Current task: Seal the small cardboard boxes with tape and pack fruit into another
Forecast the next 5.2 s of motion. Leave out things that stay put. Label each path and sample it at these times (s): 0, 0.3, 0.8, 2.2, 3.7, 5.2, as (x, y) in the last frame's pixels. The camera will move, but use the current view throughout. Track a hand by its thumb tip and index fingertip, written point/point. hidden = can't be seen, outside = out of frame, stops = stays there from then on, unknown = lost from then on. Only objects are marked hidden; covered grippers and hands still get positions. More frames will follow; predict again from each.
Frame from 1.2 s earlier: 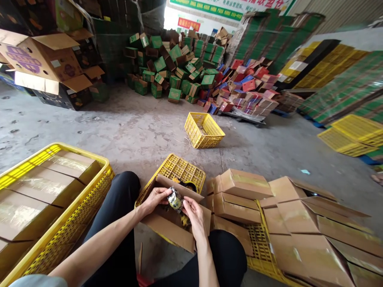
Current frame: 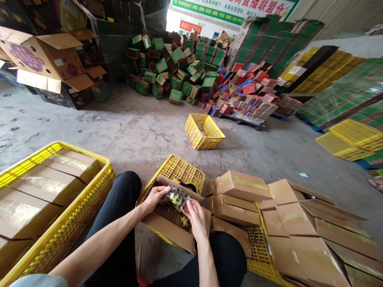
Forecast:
yellow-green fruit in patterned plastic wrapper: (178, 199) (177, 200) (177, 199) (179, 200) (175, 208) (177, 203)
left hand: (171, 188)/(172, 192) (170, 189)/(171, 192) (171, 189)/(172, 193) (174, 201)/(176, 191) (175, 202)/(179, 199) (173, 196)/(177, 189)

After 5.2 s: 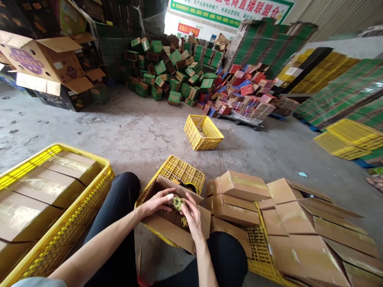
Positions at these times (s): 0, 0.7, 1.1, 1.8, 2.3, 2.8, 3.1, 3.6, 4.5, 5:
left hand: (173, 196)/(177, 189) (175, 203)/(177, 196) (175, 200)/(176, 199) (174, 198)/(175, 200) (174, 198)/(174, 203) (173, 195)/(174, 201) (174, 196)/(178, 197) (175, 201)/(178, 202) (176, 203)/(180, 201) (175, 204)/(177, 202)
right hand: (182, 203)/(180, 198) (183, 202)/(179, 199) (180, 205)/(180, 198) (180, 205)/(179, 201) (178, 205)/(175, 200) (180, 203)/(175, 202) (182, 202)/(179, 202) (185, 200)/(181, 198) (189, 200)/(187, 203) (184, 203)/(183, 202)

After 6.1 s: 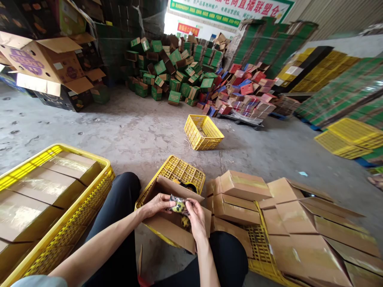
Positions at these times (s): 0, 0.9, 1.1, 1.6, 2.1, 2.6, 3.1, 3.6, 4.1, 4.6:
left hand: (176, 204)/(179, 204) (176, 207)/(180, 200) (176, 205)/(178, 202) (175, 200)/(176, 204) (175, 202)/(179, 199) (175, 206)/(181, 202) (176, 210)/(181, 204) (175, 205)/(178, 196) (174, 196)/(176, 200) (173, 195)/(178, 197)
right hand: (187, 201)/(187, 200) (188, 202)/(187, 203) (187, 202)/(186, 202) (183, 203)/(183, 196) (184, 203)/(186, 194) (181, 206)/(184, 195) (184, 202)/(182, 200) (187, 201)/(186, 200) (182, 205)/(182, 196) (188, 200)/(186, 199)

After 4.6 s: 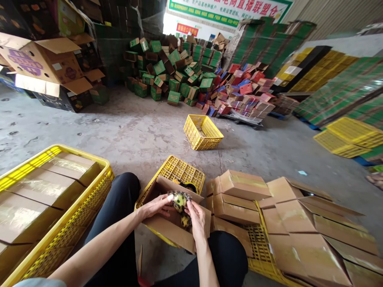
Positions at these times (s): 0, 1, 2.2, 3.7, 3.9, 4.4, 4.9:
left hand: (172, 195)/(177, 197) (175, 199)/(178, 203) (173, 192)/(177, 201) (174, 202)/(176, 189) (174, 203)/(177, 190) (173, 197)/(178, 198) (170, 189)/(174, 197)

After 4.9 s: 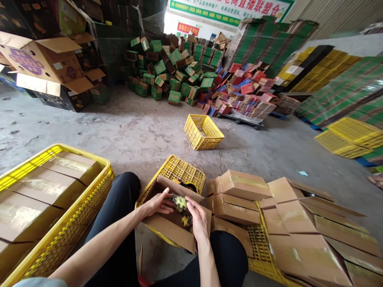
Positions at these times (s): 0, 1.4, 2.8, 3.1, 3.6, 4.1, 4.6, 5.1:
yellow-green fruit in patterned plastic wrapper: (180, 203) (178, 204) (176, 208) (177, 208) (177, 211) (179, 209) (178, 207) (179, 203)
left hand: (170, 189)/(174, 197) (174, 203)/(176, 193) (175, 207)/(180, 199) (175, 207)/(181, 200) (176, 204)/(181, 203) (176, 210)/(183, 204) (175, 201)/(180, 200) (172, 194)/(179, 194)
right hand: (187, 202)/(185, 198) (184, 203)/(183, 201) (184, 202)/(184, 196) (186, 202)/(185, 196) (184, 204)/(183, 206) (189, 202)/(188, 202) (188, 204)/(189, 194) (189, 201)/(187, 199)

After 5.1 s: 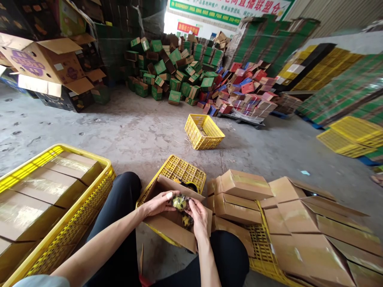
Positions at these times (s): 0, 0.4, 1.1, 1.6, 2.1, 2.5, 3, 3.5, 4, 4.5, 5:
left hand: (172, 193)/(180, 193) (175, 197)/(178, 200) (173, 191)/(175, 193) (175, 195)/(179, 194) (174, 198)/(180, 197) (175, 199)/(180, 198) (176, 204)/(179, 195) (176, 204)/(179, 195) (176, 200)/(179, 196) (174, 195)/(176, 193) (173, 195)/(176, 195)
right hand: (190, 200)/(188, 198) (190, 199)/(187, 199) (185, 205)/(185, 195) (188, 201)/(185, 198) (188, 200)/(186, 197) (188, 201)/(186, 198) (188, 203)/(187, 201) (188, 203)/(188, 202) (187, 203)/(187, 202) (188, 201)/(188, 201) (184, 205)/(183, 203)

